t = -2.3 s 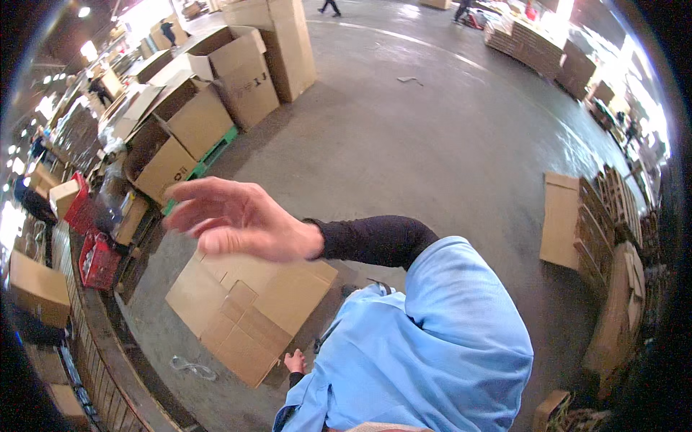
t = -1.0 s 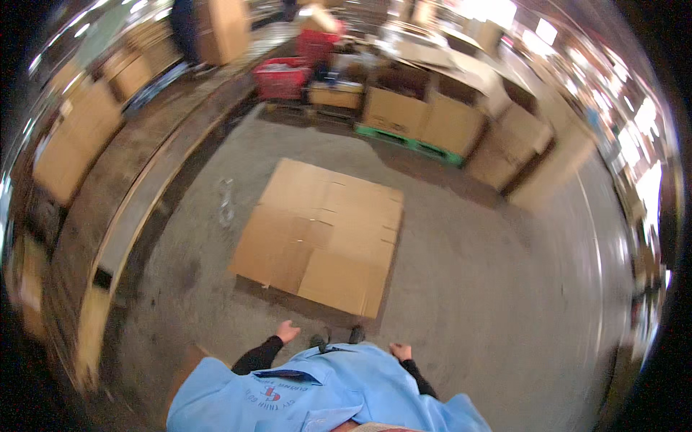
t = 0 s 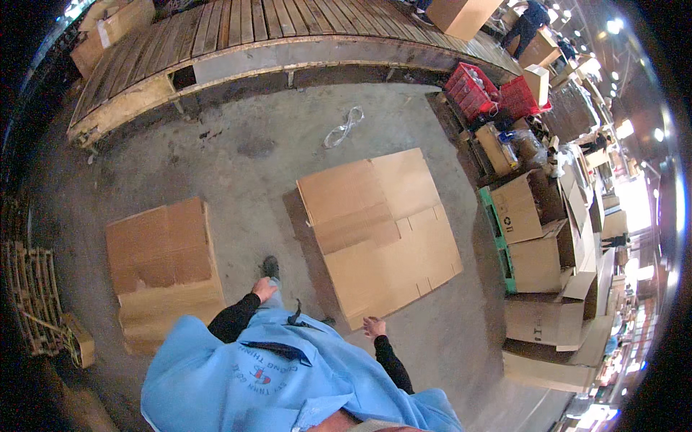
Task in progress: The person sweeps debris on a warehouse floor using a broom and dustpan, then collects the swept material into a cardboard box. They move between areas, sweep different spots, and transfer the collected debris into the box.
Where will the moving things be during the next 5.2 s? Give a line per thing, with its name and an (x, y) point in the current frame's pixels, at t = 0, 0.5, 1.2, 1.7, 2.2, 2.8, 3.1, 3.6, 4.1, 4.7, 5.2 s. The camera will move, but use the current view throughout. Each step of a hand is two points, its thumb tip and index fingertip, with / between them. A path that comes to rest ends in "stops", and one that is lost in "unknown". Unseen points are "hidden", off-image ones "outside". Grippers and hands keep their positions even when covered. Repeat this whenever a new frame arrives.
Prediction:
clear plastic wrap loop: (344, 127) (344, 127) (344, 127) (344, 127) (346, 129) (315, 91) (346, 89) (312, 74) (256, 111) (223, 240) (218, 345)
left hand: (277, 287)/(268, 275) (225, 220)/(219, 214) (212, 162)/(210, 163) (272, 123)/(273, 118) (275, 102)/(274, 97) (297, 108)/(308, 106) (324, 92)/(327, 93) (350, 67)/(342, 64) (288, 126)/(272, 125) (222, 225)/(225, 243) (230, 337)/(233, 352)
right hand: (364, 317)/(366, 317) (316, 244)/(320, 243) (308, 140)/(313, 143) (321, 147)/(335, 155) (318, 149)/(327, 156) (301, 103)/(302, 106) (357, 115)/(356, 115) (274, 108)/(279, 109) (251, 102)/(263, 114) (234, 239)/(238, 246) (236, 348)/(247, 347)

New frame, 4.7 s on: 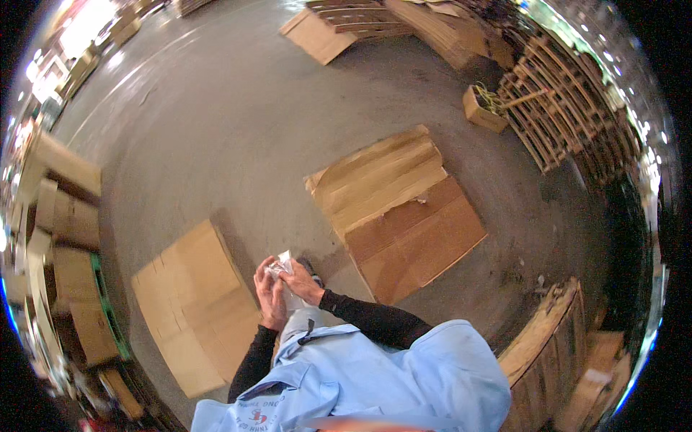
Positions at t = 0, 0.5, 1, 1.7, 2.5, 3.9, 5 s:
clear plastic wrap loop: (280, 267) (272, 168) (245, 88) (325, 51) (364, 35) (510, 81) hidden
left hand: (279, 279)/(276, 264) (263, 179)/(260, 166) (237, 88)/(239, 85) (324, 55)/(330, 55) (368, 51)/(367, 44) (366, 53)/(359, 54) (372, 82)/(359, 87)
right hand: (279, 271)/(276, 266) (266, 171)/(257, 175) (237, 100)/(232, 102) (322, 61)/(319, 62) (365, 40)/(358, 43) (505, 79)/(513, 87) (445, 77)/(447, 79)

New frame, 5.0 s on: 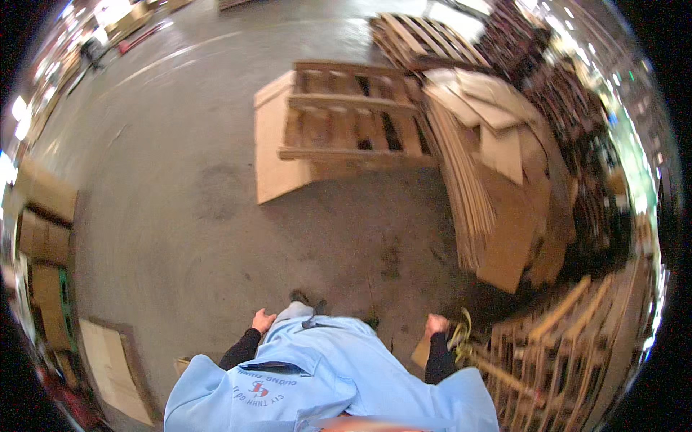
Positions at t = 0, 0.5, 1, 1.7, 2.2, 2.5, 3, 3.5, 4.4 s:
left hand: (275, 315)/(261, 308) (237, 280)/(229, 280) (202, 325)/(198, 333) (148, 284)/(150, 294) (119, 267)/(120, 277) (119, 293)/(126, 301) (203, 235)/(213, 237) (248, 251)/(254, 249) (409, 303)/(409, 299)
right hand: (425, 316)/(426, 320) (291, 242)/(291, 240) (244, 206)/(248, 207) (167, 199)/(171, 199) (135, 206)/(138, 206) (104, 223)/(108, 223) (124, 284)/(129, 285) (185, 346)/(186, 343) (408, 419)/(408, 420)

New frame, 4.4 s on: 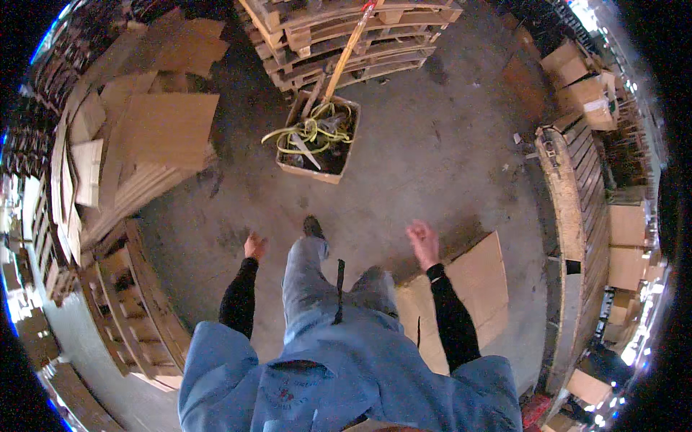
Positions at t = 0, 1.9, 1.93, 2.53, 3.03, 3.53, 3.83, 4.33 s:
straw broom: (346, 54) (320, 149) (319, 149) (340, 141) (398, 119) (405, 157) (414, 165) (467, 171)
metal dustpan with wooden handle: (313, 99) (329, 73) (329, 71) (325, 52) (319, 44) (321, 13) (377, 16) (477, 47)
left hand: (265, 239)/(263, 237) (301, 98)/(300, 86) (301, 97)/(302, 86) (290, 73)/(287, 62) (280, 66)/(275, 59) (304, 61)/(300, 51) (314, 58)/(312, 52) (417, 39)/(419, 36)
right hand: (410, 230)/(413, 224) (347, 98)/(346, 100) (348, 97)/(346, 99) (367, 73)/(358, 76) (422, 84)/(399, 85) (425, 154)/(418, 144) (437, 157)/(433, 149) (489, 155)/(485, 159)

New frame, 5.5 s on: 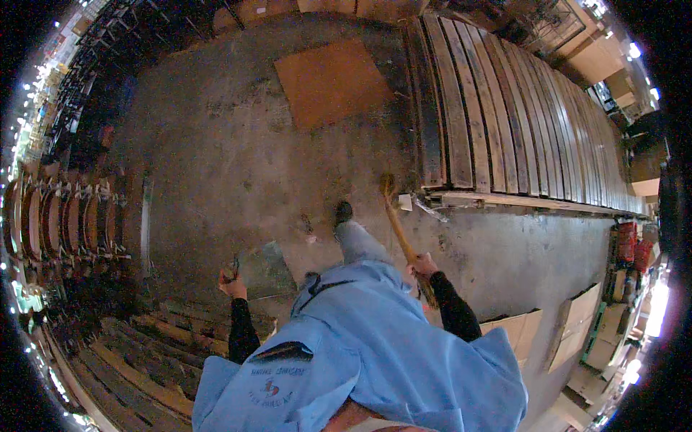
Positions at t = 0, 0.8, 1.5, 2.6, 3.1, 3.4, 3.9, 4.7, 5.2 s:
straw broom: (404, 242) (386, 89) (352, 50) (361, 68) (365, 96) (352, 143) (326, 116) (401, 164) (345, 215)
metal dustpan with wooden handle: (263, 271) (230, 165) (238, 82) (281, 17) (308, 1) (323, 16) (359, 43) (366, 53) (376, 78)
clear plastic strip: (432, 211) (432, 211) (432, 211) (432, 211) (432, 211) (432, 211) (432, 211) (443, 191) (403, 286)
white string scrap: hidden hidden (398, 129) (398, 129) (398, 129) (415, 181) (381, 179) (381, 179) (412, 257)
left hand: (232, 270)/(222, 269) (224, 160)/(216, 151) (213, 66)/(208, 65) outside outside outside (357, 10)/(361, 10) (373, 32)/(378, 32) (378, 46)/(385, 48)
right hand: (407, 263)/(408, 266) (387, 104)/(389, 105) (353, 60)/(351, 63) (342, 65)/(347, 72) (352, 92)/(355, 97) (331, 129)/(334, 137) (289, 111)/(296, 121) (374, 152)/(377, 156) (311, 190)/(313, 203)

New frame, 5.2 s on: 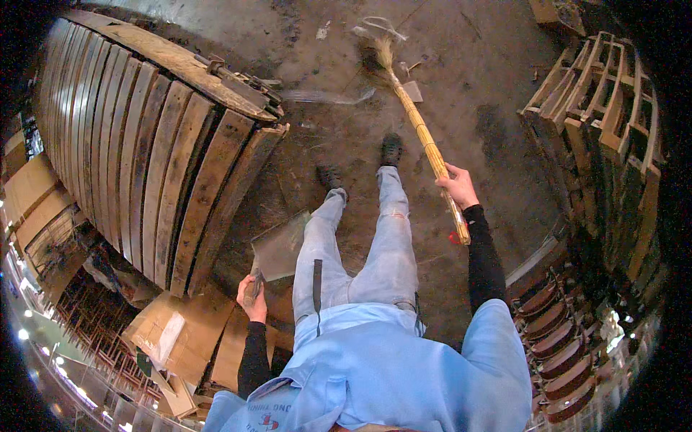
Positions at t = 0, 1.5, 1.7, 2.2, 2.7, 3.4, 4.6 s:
straw broom: (418, 127) (365, 73) (403, 75) (474, 116) (486, 110) (495, 165) (407, 177)
metal dustpan with wooden handle: (280, 247) (352, 147) (364, 125) (372, 75) (393, 62) (412, 73) (396, 106)
clear plastic strip: (327, 96) (327, 96) (327, 96) (327, 96) (441, 64) (462, 97) (391, 108)
white string scrap: (378, 27) (426, 20) (426, 20) (426, 20) (430, 43) (434, 76) hidden
left hand: (261, 284)/(254, 280) (334, 194)/(334, 190) (336, 155)/(335, 143) (329, 83)/(333, 78) (344, 53)/(342, 53) (373, 75)/(373, 68) (360, 102)/(354, 93)
right hand: (438, 183)/(439, 165) (378, 102)/(373, 97) (419, 109)/(414, 104) (508, 208)/(502, 189) (506, 169)/(509, 149) (488, 226)/(494, 214) (384, 248)/(393, 237)

